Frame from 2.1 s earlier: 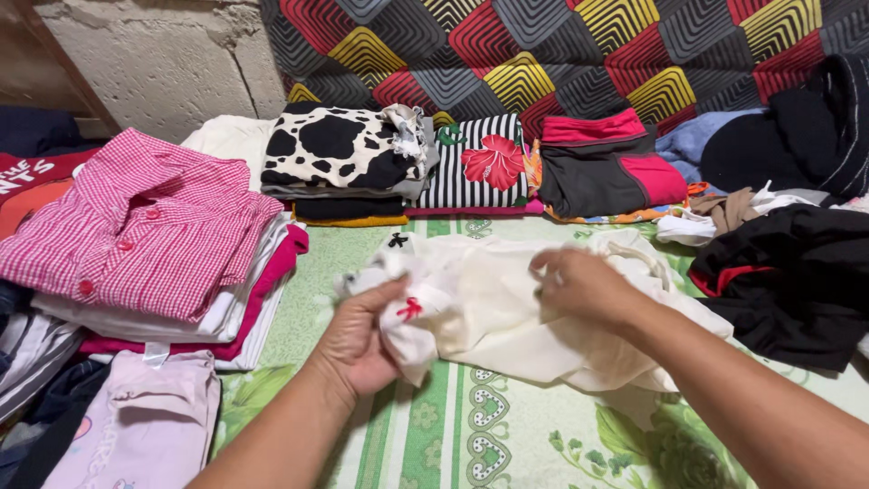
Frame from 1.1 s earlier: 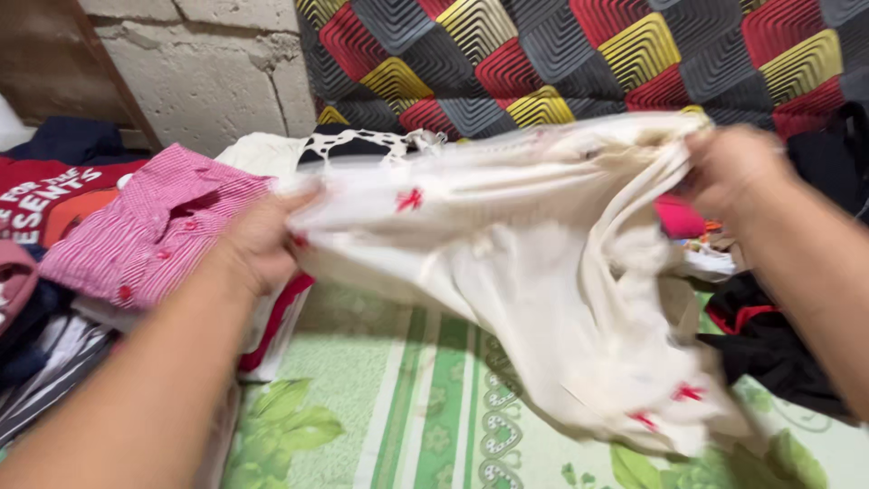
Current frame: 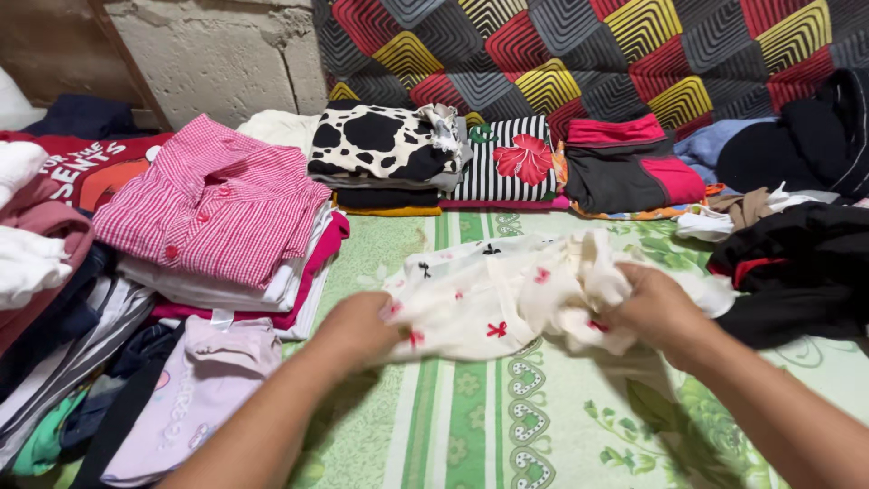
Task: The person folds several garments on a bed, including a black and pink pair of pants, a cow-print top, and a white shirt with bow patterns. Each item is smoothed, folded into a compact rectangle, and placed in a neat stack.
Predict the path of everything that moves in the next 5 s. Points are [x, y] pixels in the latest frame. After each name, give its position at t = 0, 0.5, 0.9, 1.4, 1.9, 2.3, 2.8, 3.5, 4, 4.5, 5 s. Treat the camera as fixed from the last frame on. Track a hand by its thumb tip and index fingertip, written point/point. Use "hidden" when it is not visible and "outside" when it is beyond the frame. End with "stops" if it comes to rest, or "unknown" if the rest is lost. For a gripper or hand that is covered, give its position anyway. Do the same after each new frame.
white blouse with red and black bows: [516, 296] [512, 269] [499, 254] [503, 274] [575, 340] [616, 76] [593, 291] [595, 330] [551, 332] [562, 331] [551, 315]
black garment with red stripe: [801, 272] [801, 272] [780, 287] [843, 285] stops
left hand: [410, 335]/[394, 319] [334, 124]/[354, 135] [384, 277]/[383, 293] [403, 316]/[398, 305] [509, 332]/[526, 329] [338, 24]/outside [335, 342]/[342, 354] [378, 386]/[368, 371] [435, 250]/[439, 251] [435, 246]/[426, 217] [384, 252]/[380, 248]
right hand: [595, 319]/[601, 273] [657, 147]/[636, 139] [695, 311]/[710, 290] [660, 249]/[662, 205] [655, 315]/[640, 318] [844, 54]/[810, 41] [755, 306]/[734, 294] [710, 354]/[698, 351] [673, 319]/[659, 315] [669, 279]/[660, 252] [748, 258]/[747, 243]

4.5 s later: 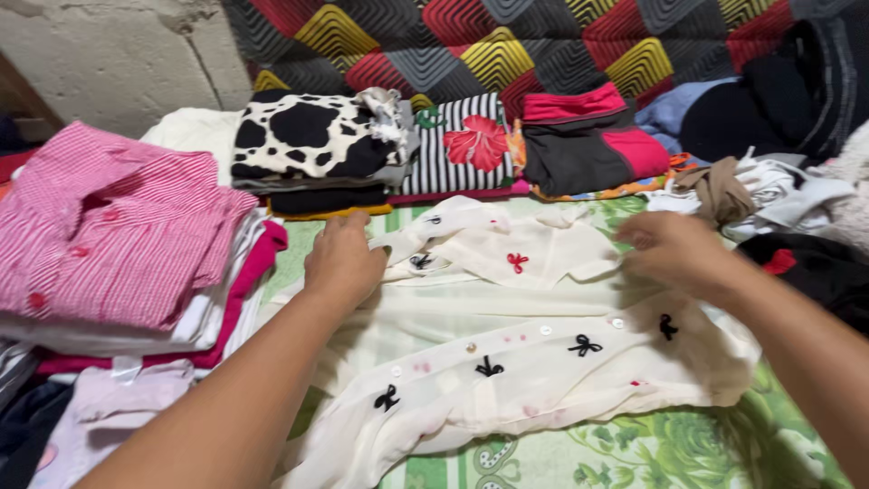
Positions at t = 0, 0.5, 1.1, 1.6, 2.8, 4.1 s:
white blouse with red and black bows: [523, 333] [511, 314] [504, 312] [499, 329] [507, 318] [518, 312]
left hand: [377, 255]/[364, 222] [323, 265]/[318, 261] [359, 191]/[353, 178] [293, 357]/[314, 359] [367, 238]/[347, 217] [508, 327]/[502, 314]
right hand: [629, 264]/[618, 235] [707, 230]/[706, 215] [625, 202]/[623, 184] [686, 296]/[670, 295] [632, 214]/[621, 200] [629, 297]/[634, 292]

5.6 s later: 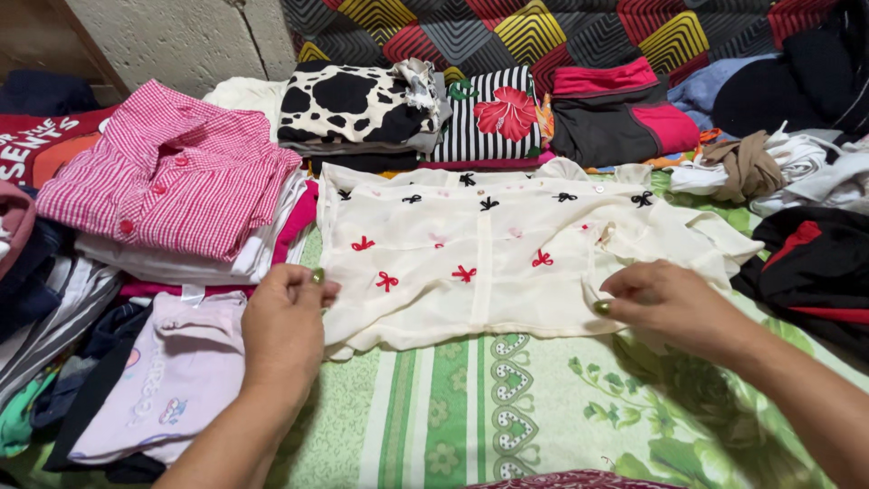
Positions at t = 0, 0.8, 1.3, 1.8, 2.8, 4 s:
white blouse with red and black bows: [502, 258] [505, 287] [511, 276] [516, 304] [504, 291] [499, 284]
left hand: [319, 275]/[324, 280] [314, 394]/[317, 350] [331, 389]/[338, 380] [304, 457]/[306, 445] [358, 205]/[358, 186] [340, 143]/[339, 133]
right hand: [612, 305]/[613, 303] [660, 365]/[649, 349] [791, 293]/[788, 286] [787, 368]/[772, 349] [593, 186]/[588, 168] [596, 132]/[595, 125]

